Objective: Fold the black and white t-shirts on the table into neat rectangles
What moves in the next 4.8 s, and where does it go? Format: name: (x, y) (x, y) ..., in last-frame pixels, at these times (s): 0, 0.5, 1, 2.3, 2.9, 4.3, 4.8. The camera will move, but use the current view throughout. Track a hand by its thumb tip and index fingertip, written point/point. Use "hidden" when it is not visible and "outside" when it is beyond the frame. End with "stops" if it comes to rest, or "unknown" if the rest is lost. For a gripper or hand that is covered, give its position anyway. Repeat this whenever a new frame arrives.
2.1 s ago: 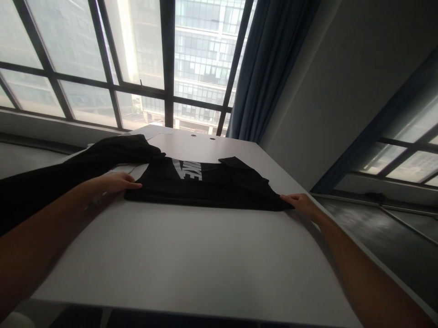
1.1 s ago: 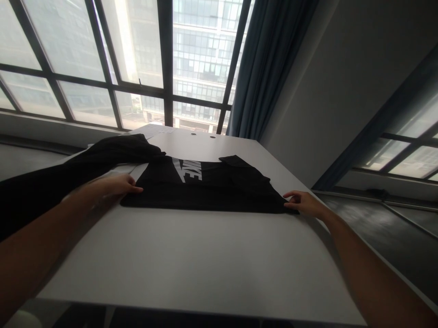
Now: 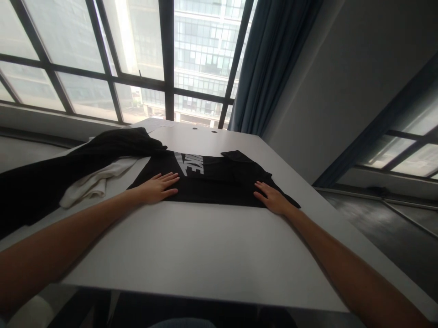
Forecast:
black Nike t-shirt: (211, 179) (212, 180) (213, 179) (208, 198) (208, 208) (206, 190) (201, 194)
left hand: (177, 190)/(180, 179) (174, 182)/(178, 174) (182, 196)/(187, 183) (163, 182)/(161, 178) (159, 182)/(159, 170) (143, 162)/(146, 162) (145, 181)/(141, 179)
right hand: (253, 193)/(252, 184) (254, 187)/(253, 180) (203, 194)/(200, 183) (256, 188)/(256, 187) (255, 185)/(257, 188) (262, 168)/(259, 167) (270, 191)/(263, 187)

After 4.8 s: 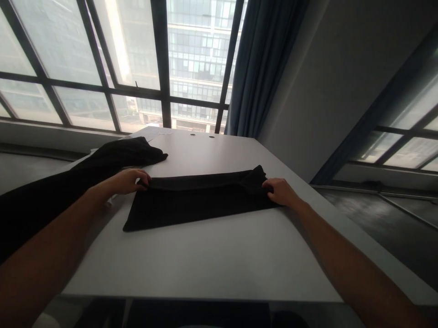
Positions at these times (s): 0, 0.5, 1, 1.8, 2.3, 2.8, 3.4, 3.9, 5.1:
black Nike t-shirt: (204, 199) (204, 197) (204, 199) (204, 198) (206, 198) (206, 199) (204, 198) (197, 202) (184, 191)
left hand: (150, 189)/(145, 187) (146, 192)/(143, 190) (154, 183)/(157, 182) (161, 188)/(164, 179) (183, 199)/(185, 187) (183, 199)/(185, 187) (180, 194)/(182, 187) (174, 200)/(174, 187) (163, 196)/(151, 185)
right hand: (270, 192)/(263, 189) (269, 191)/(261, 189) (265, 197)/(258, 193) (250, 194)/(248, 185) (239, 182)/(240, 175) (255, 173)/(259, 171) (236, 191)/(236, 184) (253, 184)/(252, 177) (218, 180)/(220, 173)

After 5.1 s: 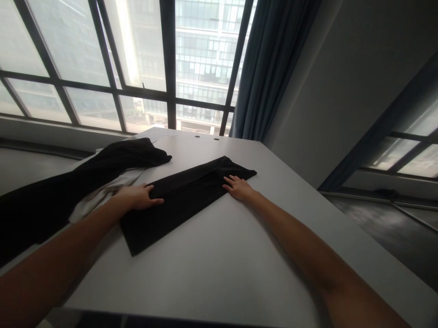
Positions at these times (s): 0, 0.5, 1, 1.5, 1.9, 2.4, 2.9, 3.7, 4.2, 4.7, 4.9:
black Nike t-shirt: (187, 195) (190, 188) (204, 180) (220, 186) (223, 188) (223, 190) (221, 197) (220, 194) (217, 193) (217, 198) (217, 199)
left hand: (165, 200)/(154, 187) (171, 194)/(170, 187) (179, 199)/(182, 191) (192, 203)/(202, 201) (193, 210)/(199, 207) (195, 208)/(197, 211) (199, 194)/(195, 187) (219, 222)/(223, 209) (204, 209)/(201, 191) (197, 214)/(193, 197) (197, 200)/(193, 189)
right hand: (223, 185)/(224, 177) (201, 183)/(205, 176) (219, 178)/(219, 175) (250, 196)/(241, 193) (249, 209)/(239, 206) (251, 209)/(247, 210) (243, 195)/(244, 192) (217, 210)/(217, 196) (231, 199)/(233, 189) (233, 198)/(236, 198) (236, 198)/(237, 190)

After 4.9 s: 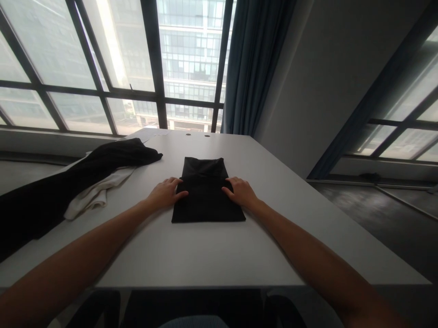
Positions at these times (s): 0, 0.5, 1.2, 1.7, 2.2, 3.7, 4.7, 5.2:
black Nike t-shirt: (206, 190) (206, 190) (204, 180) (204, 183) (204, 183) (204, 183) (202, 183) (200, 191)
left hand: (187, 192)/(183, 183) (187, 204)/(186, 198) (188, 192)/(186, 191) (186, 204)/(183, 202) (189, 196)/(185, 195) (177, 188)/(182, 184) (179, 173)/(179, 179) (180, 184)/(181, 173)
right hand: (223, 188)/(225, 181) (227, 199)/(229, 189) (228, 186)/(227, 179) (232, 198)/(230, 196) (229, 194)/(229, 193) (230, 189)/(223, 183) (227, 173)/(226, 176) (223, 185)/(219, 176)

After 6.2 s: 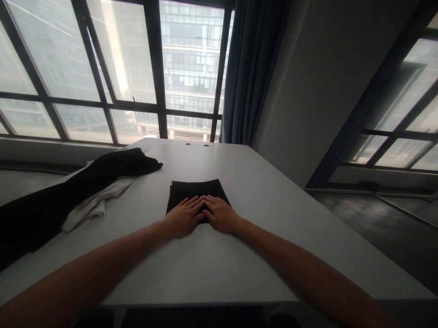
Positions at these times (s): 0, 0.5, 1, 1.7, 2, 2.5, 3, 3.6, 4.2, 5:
black Nike t-shirt: (198, 197) (197, 198) (194, 204) (206, 200) (207, 199) (220, 190) (289, 188) stops
black t-shirt with pink lettering: (73, 188) (73, 188) (73, 188) (73, 188) (73, 188) (73, 188) (73, 188) (73, 188) (60, 197) (135, 203)
left hand: (203, 212)/(207, 201) (191, 202)/(187, 192) (190, 202)/(188, 193) (198, 219)/(205, 206) (194, 211)/(199, 200) (183, 204)/(182, 193) (182, 205)/(183, 196) (150, 189)/(144, 181) (110, 167)/(108, 173) (178, 199)/(180, 197)
right hand: (202, 211)/(199, 199) (209, 205)/(210, 194) (212, 205)/(206, 200) (211, 209)/(209, 201) (205, 227)/(204, 202) (222, 203)/(227, 190) (276, 189)/(289, 189) (250, 190)/(251, 188) (235, 199)/(234, 196) (225, 202)/(221, 191)

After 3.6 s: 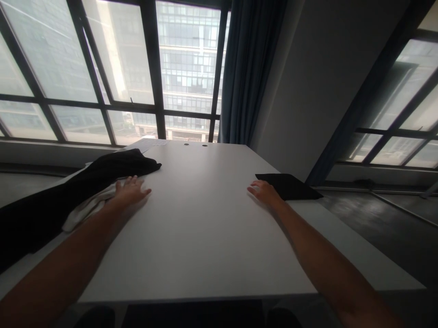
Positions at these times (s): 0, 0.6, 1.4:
black t-shirt with pink lettering: (72, 190) (62, 197) (135, 202)
left hand: (149, 188)/(144, 181) (110, 167)/(108, 173) (178, 198)/(180, 196)
right hand: (249, 188)/(250, 187) (234, 197)/(233, 194) (224, 200)/(220, 190)

